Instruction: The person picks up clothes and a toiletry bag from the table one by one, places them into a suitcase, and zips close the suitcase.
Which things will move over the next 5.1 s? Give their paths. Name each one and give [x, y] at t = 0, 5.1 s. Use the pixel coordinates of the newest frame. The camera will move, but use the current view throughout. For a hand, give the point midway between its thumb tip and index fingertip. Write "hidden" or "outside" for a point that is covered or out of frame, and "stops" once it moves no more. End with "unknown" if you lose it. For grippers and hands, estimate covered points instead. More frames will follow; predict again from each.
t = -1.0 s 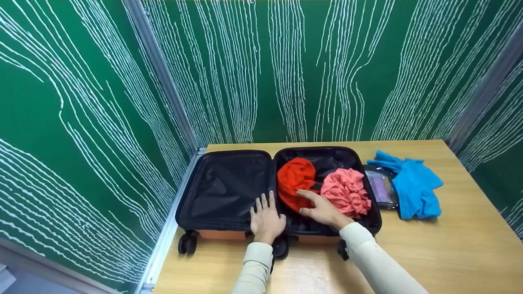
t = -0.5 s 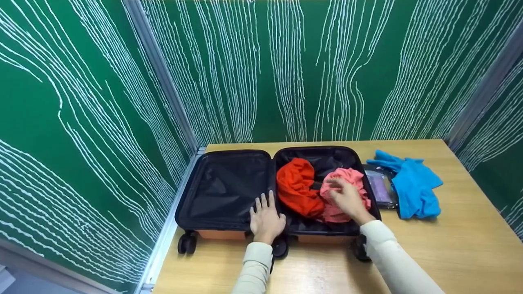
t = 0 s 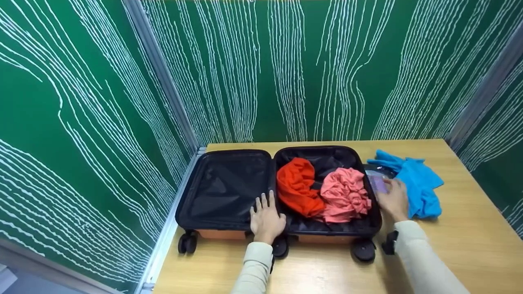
blue garment: [416, 182] [423, 226]
right hand: [392, 182] [428, 227]

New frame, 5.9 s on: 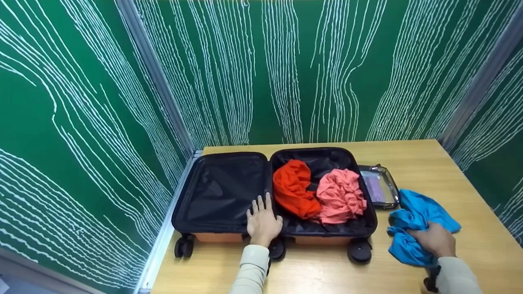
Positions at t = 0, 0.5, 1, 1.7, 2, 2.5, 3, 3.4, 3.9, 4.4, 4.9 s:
blue garment: [414, 219] [408, 208] [386, 183] [356, 172] [338, 183] [327, 200] [325, 204] [325, 206] [324, 207] [323, 207] [320, 207]

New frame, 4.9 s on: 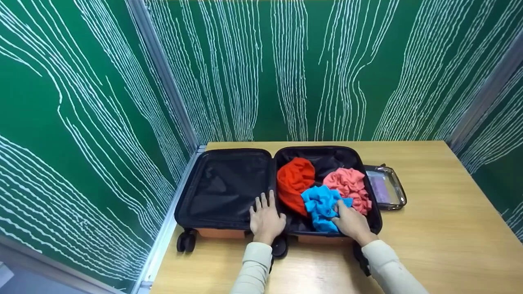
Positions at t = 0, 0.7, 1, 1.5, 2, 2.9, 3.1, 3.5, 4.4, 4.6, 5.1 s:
right hand: [345, 214] [336, 215] [334, 217] [335, 217] [338, 223] [335, 224] [336, 222] [349, 207] unknown

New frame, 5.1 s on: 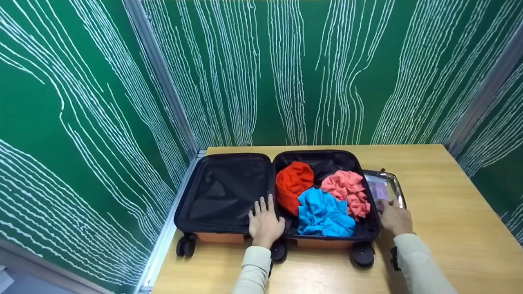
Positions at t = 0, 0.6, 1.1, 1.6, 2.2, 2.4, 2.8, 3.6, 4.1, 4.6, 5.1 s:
clear toiletry bag with black trim: [384, 193] [388, 198] [389, 200] [390, 202] [391, 207] [391, 209] [391, 209] [391, 211] stops
right hand: [391, 205] [390, 206] [392, 207] [397, 204] [400, 211] [402, 212] [399, 217] unknown

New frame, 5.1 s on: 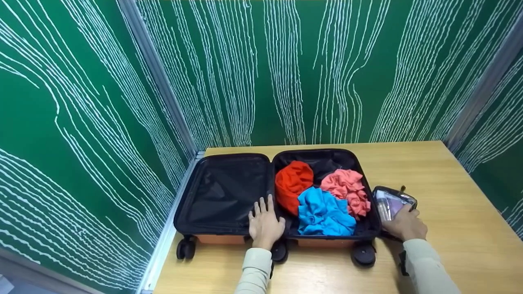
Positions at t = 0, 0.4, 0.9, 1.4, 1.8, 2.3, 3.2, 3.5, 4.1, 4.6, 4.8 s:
right hand: [407, 213] [407, 214] [410, 211] [412, 212] [414, 214] [415, 214] [420, 212] [421, 211] [424, 210] [423, 207] [423, 205]

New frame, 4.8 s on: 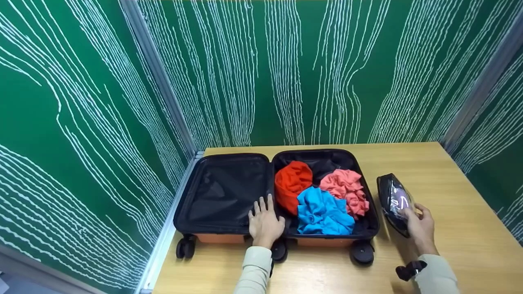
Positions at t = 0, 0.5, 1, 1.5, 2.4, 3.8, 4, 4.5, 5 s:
clear toiletry bag with black trim: [395, 204] [393, 200] [391, 196] [387, 191] [378, 184] [367, 183] [365, 183] [359, 184] [352, 184]
right hand: [420, 205] [417, 201] [414, 198] [410, 194] [403, 188] [391, 186] [390, 185] [384, 185] [377, 185]

